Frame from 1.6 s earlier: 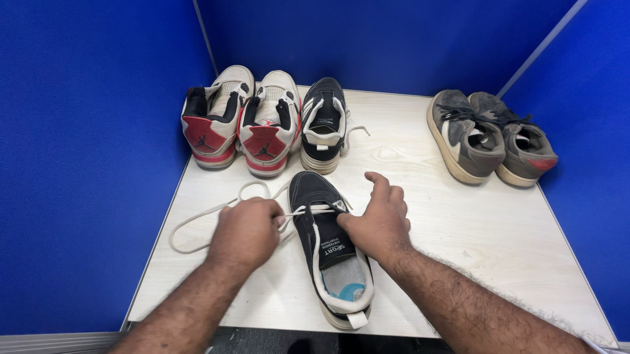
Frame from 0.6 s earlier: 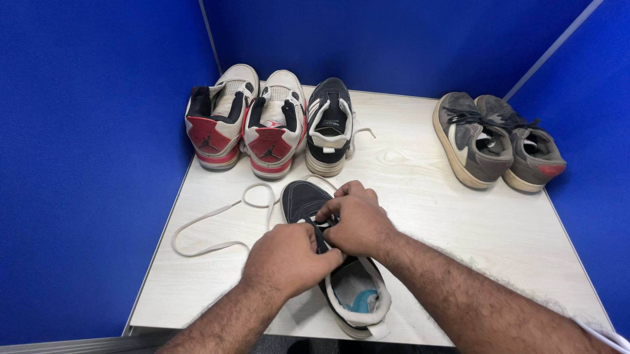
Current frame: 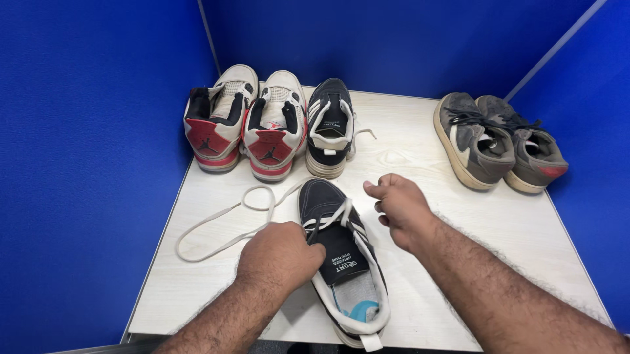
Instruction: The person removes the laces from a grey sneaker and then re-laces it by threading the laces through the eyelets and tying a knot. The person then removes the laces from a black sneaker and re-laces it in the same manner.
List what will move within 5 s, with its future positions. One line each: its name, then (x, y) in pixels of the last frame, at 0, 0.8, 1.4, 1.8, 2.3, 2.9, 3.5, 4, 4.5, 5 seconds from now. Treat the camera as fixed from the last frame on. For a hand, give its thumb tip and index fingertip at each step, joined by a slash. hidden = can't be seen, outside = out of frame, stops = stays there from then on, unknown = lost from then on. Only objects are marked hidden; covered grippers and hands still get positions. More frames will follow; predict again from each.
black sneaker with white stripes: (342, 260) (348, 259) (350, 259) (348, 259) (350, 261) (356, 267) stops
white shoelace: (330, 218) (343, 217) (346, 214) (355, 220) (358, 224) (355, 226) (351, 239) (360, 226) (361, 220) (364, 221)
left hand: (315, 254)/(298, 262) (322, 252)/(308, 257) (324, 251)/(308, 259) (323, 252)/(308, 261) (325, 247)/(309, 258) (359, 249)/(340, 248) (350, 260)/(341, 252) (353, 259)/(342, 251) (353, 258)/(343, 256) (351, 261)/(339, 260)
right hand: (362, 188)/(377, 190) (408, 179)/(402, 180) (390, 171)/(387, 169) (401, 181)/(412, 155) (437, 155)/(436, 159) (372, 226)/(366, 238) (359, 232)/(357, 227) (381, 232)/(372, 203) (382, 220)/(374, 199) (443, 194)/(450, 179)

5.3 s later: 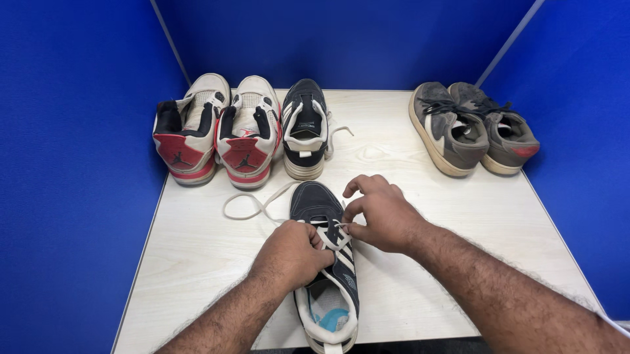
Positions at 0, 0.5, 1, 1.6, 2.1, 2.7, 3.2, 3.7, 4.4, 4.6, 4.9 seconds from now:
white shoelace: (337, 228) (351, 220) (356, 226) (345, 221) (339, 222) (333, 221) (305, 227) (299, 223) (296, 221) (288, 227) (284, 230)
left hand: (329, 262)/(316, 262) (328, 261)/(316, 260) (328, 245)/(319, 246) (328, 180)/(327, 202) (317, 185)/(320, 192) (308, 192)/(311, 198) (299, 235)/(297, 236) (292, 225)/(294, 236) (287, 237)/(285, 240) (216, 251)/(212, 258) (244, 244)/(245, 225)
right hand: (349, 232)/(353, 229) (423, 184)/(428, 161) (437, 146)/(435, 145) (350, 191)/(350, 195) (346, 200)/(340, 198) (324, 204)/(330, 208) (313, 235)/(321, 235) (303, 233)/(307, 233) (328, 228)/(341, 195) (335, 227)/(348, 194) (333, 227)/(349, 195)

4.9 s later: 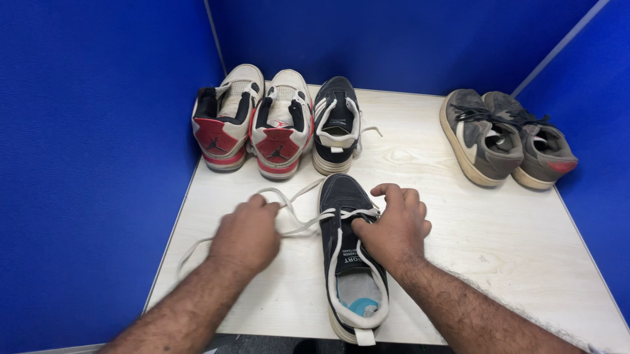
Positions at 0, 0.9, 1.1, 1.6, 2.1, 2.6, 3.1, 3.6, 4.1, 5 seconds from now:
white shoelace: (309, 222) (326, 215) (324, 212) (336, 214) (307, 233) (328, 215) (358, 208) (362, 213) (366, 213) (346, 217)
left hand: (270, 232)/(271, 214) (302, 189)/(308, 183) (303, 183)/(302, 182) (330, 229)/(326, 232) (316, 187)/(317, 201) (322, 198)/(314, 184) (358, 221)/(354, 224) (363, 224)/(356, 224) (370, 223)/(365, 222) (321, 228)/(312, 233)
right hand: (359, 225)/(377, 194) (357, 224)/(377, 202) (378, 205)/(391, 196) (348, 187)/(339, 202) (307, 218)/(313, 227) (364, 222)/(383, 216) (377, 221)/(370, 224) (380, 228)/(370, 233) (376, 217)/(373, 226) (380, 235)/(381, 237)

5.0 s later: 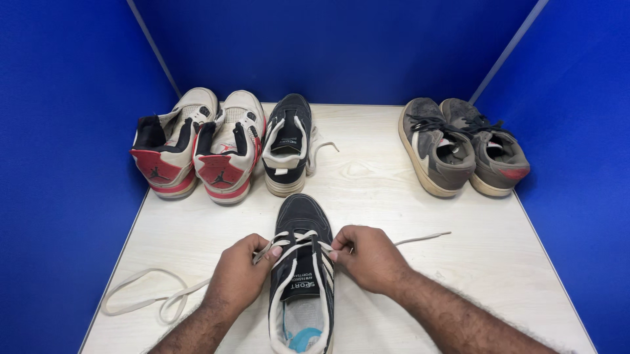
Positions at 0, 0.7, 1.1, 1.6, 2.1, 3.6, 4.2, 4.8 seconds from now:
black sneaker with white stripes: (302, 275) (304, 277) (325, 268) (325, 275) (323, 276) (323, 276) (322, 279) (318, 273)
white shoelace: (301, 239) (303, 237) (318, 226) (324, 231) (322, 222) (332, 235) (310, 236) (298, 234)
left hand: (276, 252)/(269, 257) (283, 253)/(277, 253) (299, 233)/(290, 224) (300, 227)/(286, 191) (284, 213)/(284, 238) (319, 206)/(311, 226) (300, 255)/(297, 248) (292, 233)/(290, 245)
right hand: (335, 256)/(337, 257) (327, 245)/(333, 252) (343, 226)/(343, 233) (334, 220)/(341, 220) (404, 182)/(387, 185) (360, 199)/(361, 196) (322, 246)/(324, 245) (305, 250)/(309, 248)

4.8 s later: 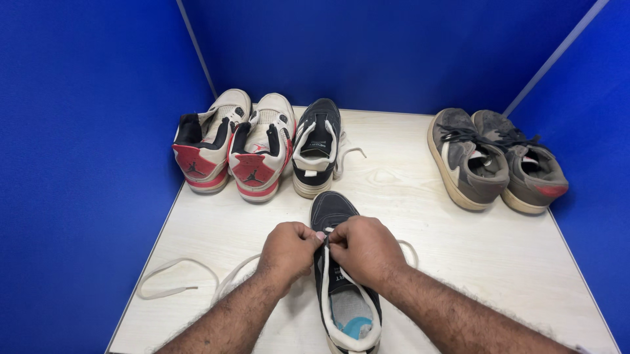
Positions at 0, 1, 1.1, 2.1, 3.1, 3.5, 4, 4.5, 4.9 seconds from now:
white shoelace: (325, 234) (311, 240) (294, 246) (315, 238) (307, 205) (304, 214) (320, 229) (297, 237) (340, 230)
left hand: (318, 233)/(315, 245) (287, 243)/(284, 244) (215, 244)/(214, 249) (301, 230)/(307, 256) (277, 206)/(277, 226) (238, 230)/(246, 243) (314, 158)/(326, 174) (251, 142)/(245, 161) (336, 239)/(333, 229)
right hand: (332, 249)/(334, 248) (346, 242)/(350, 241) (352, 235)/(355, 233) (358, 227)/(362, 230) (391, 131)/(384, 142) (456, 109)/(433, 113) (317, 182)/(304, 204) (364, 201)/(372, 197) (346, 255)/(362, 234)

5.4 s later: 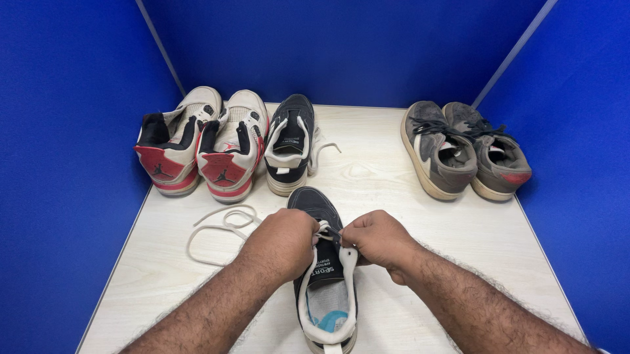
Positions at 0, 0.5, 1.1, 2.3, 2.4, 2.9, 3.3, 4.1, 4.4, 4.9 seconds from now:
white shoelace: (321, 230) (328, 232) (327, 229) (335, 231) (339, 231) (326, 229) (316, 228) (327, 230) (349, 207) (332, 216)
left hand: (313, 246)/(312, 243) (323, 244)/(323, 244) (329, 251)/(319, 249) (317, 237)/(298, 221) (299, 228)/(289, 213) (264, 254)/(255, 210) (288, 242)/(287, 221) (301, 234)/(294, 240) (329, 224)/(331, 200) (293, 192)/(294, 208)
right hand: (347, 238)/(343, 247) (353, 237)/(346, 243) (352, 236)/(344, 242) (455, 214)/(456, 225) (471, 213)/(482, 217) (417, 238)/(419, 238) (352, 238)/(352, 225) (352, 233)/(360, 241) (379, 161)/(362, 170) (421, 157)/(385, 154)

